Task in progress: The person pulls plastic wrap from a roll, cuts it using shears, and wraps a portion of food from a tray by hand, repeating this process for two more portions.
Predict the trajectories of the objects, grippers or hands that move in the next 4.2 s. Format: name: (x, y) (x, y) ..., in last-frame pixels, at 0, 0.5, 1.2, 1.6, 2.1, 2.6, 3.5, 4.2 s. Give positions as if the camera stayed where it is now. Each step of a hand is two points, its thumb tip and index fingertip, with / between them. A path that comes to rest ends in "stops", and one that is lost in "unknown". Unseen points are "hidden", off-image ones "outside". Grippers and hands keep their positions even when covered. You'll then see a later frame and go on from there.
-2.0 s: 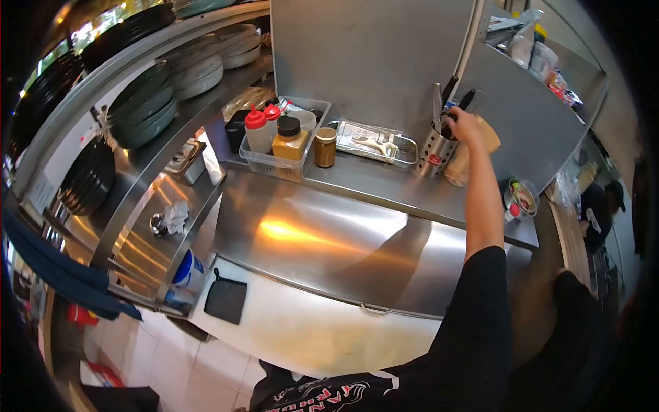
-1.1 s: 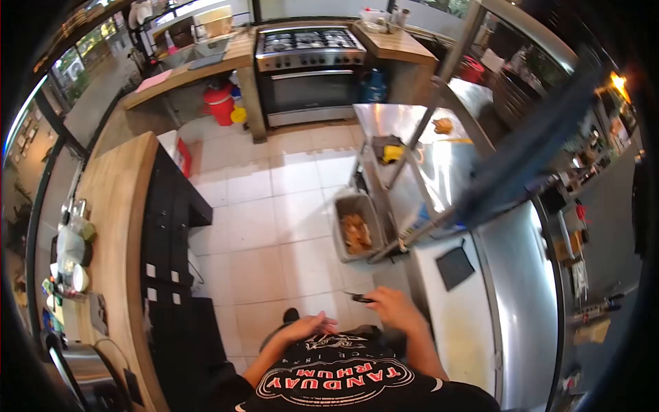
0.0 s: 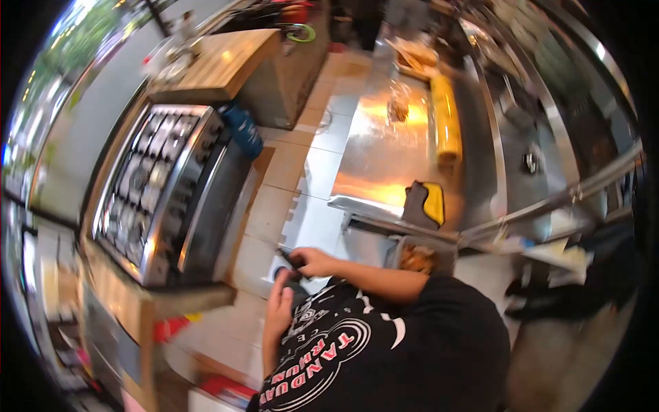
black-handled kitchen shears: (291, 262) (415, 179) (434, 150) (442, 149) (446, 156) (440, 161) (446, 139) (444, 121)
clear plastic wrap sheet: hidden (402, 109) (406, 116) (405, 121) (405, 130) stops
left hand: (285, 286)/(282, 274) (278, 141)/(281, 142) (424, 140)/(424, 137) (423, 143)/(423, 142) (446, 129)/(456, 125) (454, 127)/(466, 128) (457, 123)/(469, 128) (449, 95)/(465, 100)
right hand: (300, 269)/(293, 258) (421, 186)/(422, 195) (430, 155)/(427, 173) (437, 149)/(436, 173) (436, 161)/(439, 180) (432, 167)/(439, 182) (440, 139)/(444, 158) (435, 121)/(442, 140)

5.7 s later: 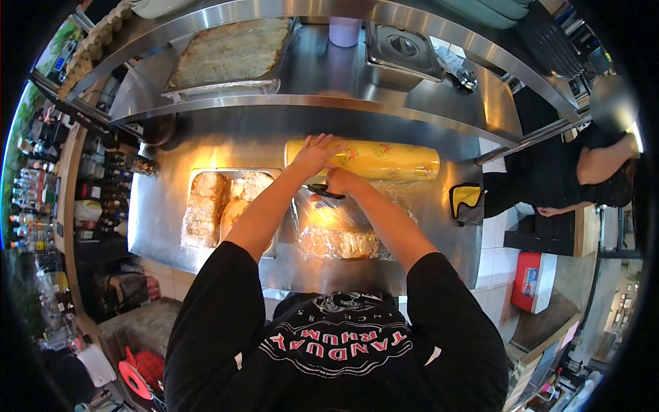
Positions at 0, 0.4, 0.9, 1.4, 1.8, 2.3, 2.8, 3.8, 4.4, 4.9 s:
black-handled kitchen shears: (318, 188) (318, 190) (318, 188) (389, 188) (440, 210) (444, 214) stops
clear plastic wrap sheet: (352, 221) (352, 221) (344, 221) (355, 221) (355, 223) (346, 222) (349, 243) (353, 239) (353, 238) (346, 237)
left hand: (334, 165)/(345, 141) (299, 143)/(303, 135) (295, 190)/(294, 191) (296, 198)/(295, 198) (303, 207)/(298, 202) (308, 223)/(306, 219) (293, 251)/(294, 249) (346, 257)/(336, 237) (356, 264)/(360, 243) (370, 262)/(377, 244)
right hand: (315, 200)/(336, 182) (316, 201)/(337, 189) (312, 197)/(339, 191) (390, 204)/(404, 195) (446, 216)/(452, 214) (372, 206)/(367, 191) (408, 250)/(409, 247) (386, 269)/(392, 240) (396, 245)/(407, 229) (389, 236)/(392, 234)

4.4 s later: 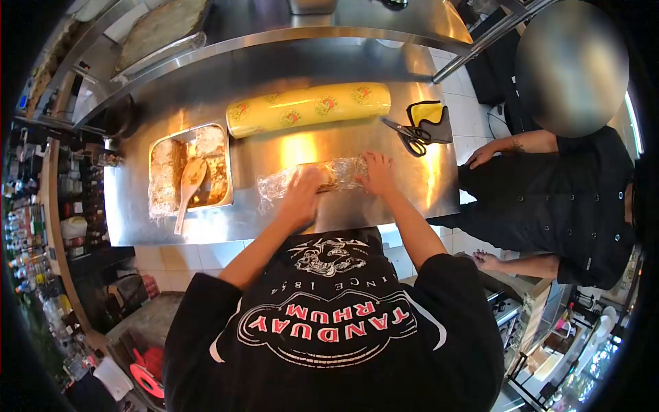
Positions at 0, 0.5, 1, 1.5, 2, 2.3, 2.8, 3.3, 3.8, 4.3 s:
square food portion: (323, 177) (311, 175) (292, 182) (291, 182) (295, 179) (293, 178) (306, 174) (307, 177) (300, 176) (300, 177)
clear plastic wrap sheet: (317, 176) (302, 178) (289, 178) (288, 181) (288, 180) (288, 178) hidden hidden hidden hidden
left hand: (313, 192)/(313, 169) (329, 188)/(332, 167) (292, 201)/(288, 182) (273, 177)/(265, 166) (267, 174)/(259, 174) (273, 172)/(266, 168) (306, 166)/(299, 166) (311, 166)/(306, 161) (300, 176)/(296, 156) (288, 176)/(283, 175)
right hand: (358, 171)/(366, 152) (341, 155)/(345, 153) (291, 175)/(295, 157) (290, 179)/(296, 155) (304, 169)/(317, 147) (297, 172)/(323, 146) (302, 180)/(320, 149) (319, 166)/(315, 157) (301, 167)/(302, 150) (311, 175)/(321, 165)

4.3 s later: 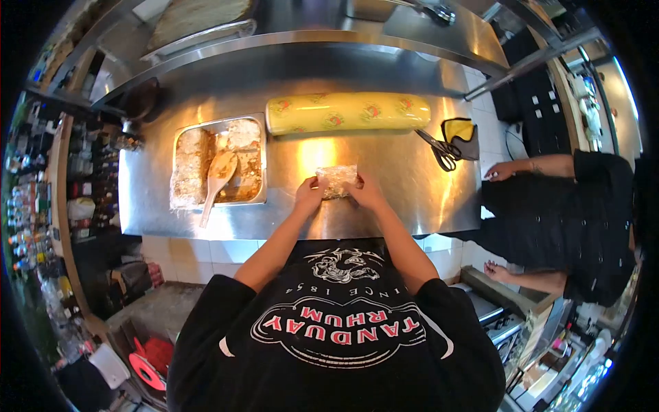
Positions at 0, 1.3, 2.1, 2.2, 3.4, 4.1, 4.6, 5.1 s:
yellow plastic wrap roll: (348, 112) (348, 112) (348, 112) (348, 112) (345, 108) (346, 83) (346, 78) (345, 74)
square food portion: (337, 181) (330, 168) (178, 211) (150, 209) (150, 190) stops
left hand: (324, 179)/(316, 177) (293, 208)/(292, 192) (166, 207)/(170, 197) (144, 207)/(149, 202) (294, 125)/(290, 101) (283, 88)/(283, 78) (281, 79)/(280, 73) (279, 65)/(278, 63)
right hand: (348, 181)/(357, 172) (334, 160)/(344, 144) (208, 210)/(213, 189) (214, 204)/(219, 186) (410, 108)/(414, 92) (408, 87)/(407, 79) (410, 84)/(409, 80) (398, 78)/(400, 77)

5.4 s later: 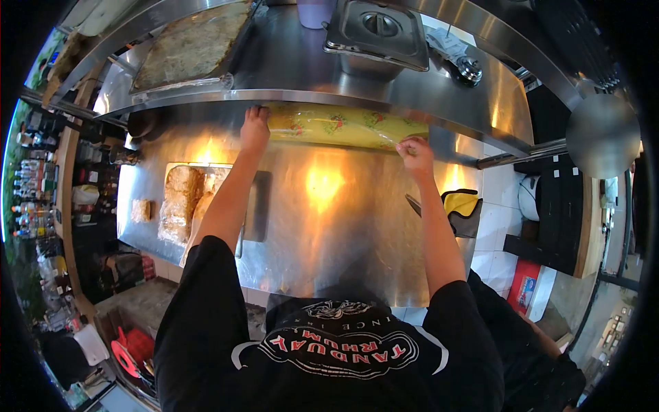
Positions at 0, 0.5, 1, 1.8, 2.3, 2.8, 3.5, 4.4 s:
yellow plastic wrap roll: (345, 125) (369, 127) (378, 131) (374, 129) (380, 117) (379, 124) (415, 258) (371, 287)
left hand: (267, 114)/(267, 109) (276, 128)/(275, 121) (273, 140)/(273, 134) (277, 116)/(279, 116) (275, 124)/(277, 124) (254, 185)/(258, 185) (204, 219)/(209, 217) (277, 333)/(284, 335)
right hand: (399, 143)/(402, 141) (408, 140)/(405, 134) (409, 139)/(407, 135) (412, 139)/(408, 140) (428, 137)/(427, 134) (447, 205)/(442, 201) (478, 243)/(474, 238) (435, 332)/(433, 330)

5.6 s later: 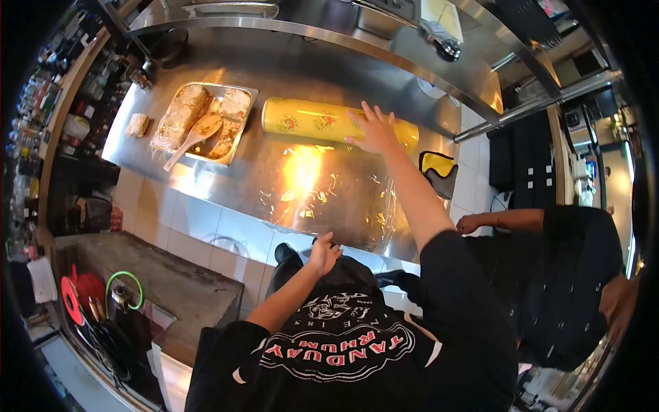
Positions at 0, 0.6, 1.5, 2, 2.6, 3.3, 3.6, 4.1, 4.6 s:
yellow plastic wrap roll: (340, 124) (338, 114) stops
steel food tray: (205, 123) (205, 123) (205, 123) (205, 123) (205, 123) (211, 121) (216, 127) (212, 135) (210, 126)
beige serving paddle: (198, 136) (198, 136) (198, 136) (198, 136) (187, 149) (220, 147) (229, 152) (235, 133) (229, 123)
left hand: (328, 231)/(330, 231) (325, 227)/(317, 229) (382, 184)/(385, 168) (287, 121)/(288, 106) (201, 112)/(204, 104) (179, 94)/(180, 82) (163, 115)/(165, 120) (164, 153)/(168, 155) (163, 120)/(159, 110)
right hand: (353, 138)/(354, 111) (359, 109)/(362, 90) (376, 108)/(382, 90) (380, 110)/(382, 100) (295, 117)/(296, 114) (211, 133)/(207, 140) (218, 140)/(213, 148) (221, 130)/(220, 132) (217, 119)/(215, 127)

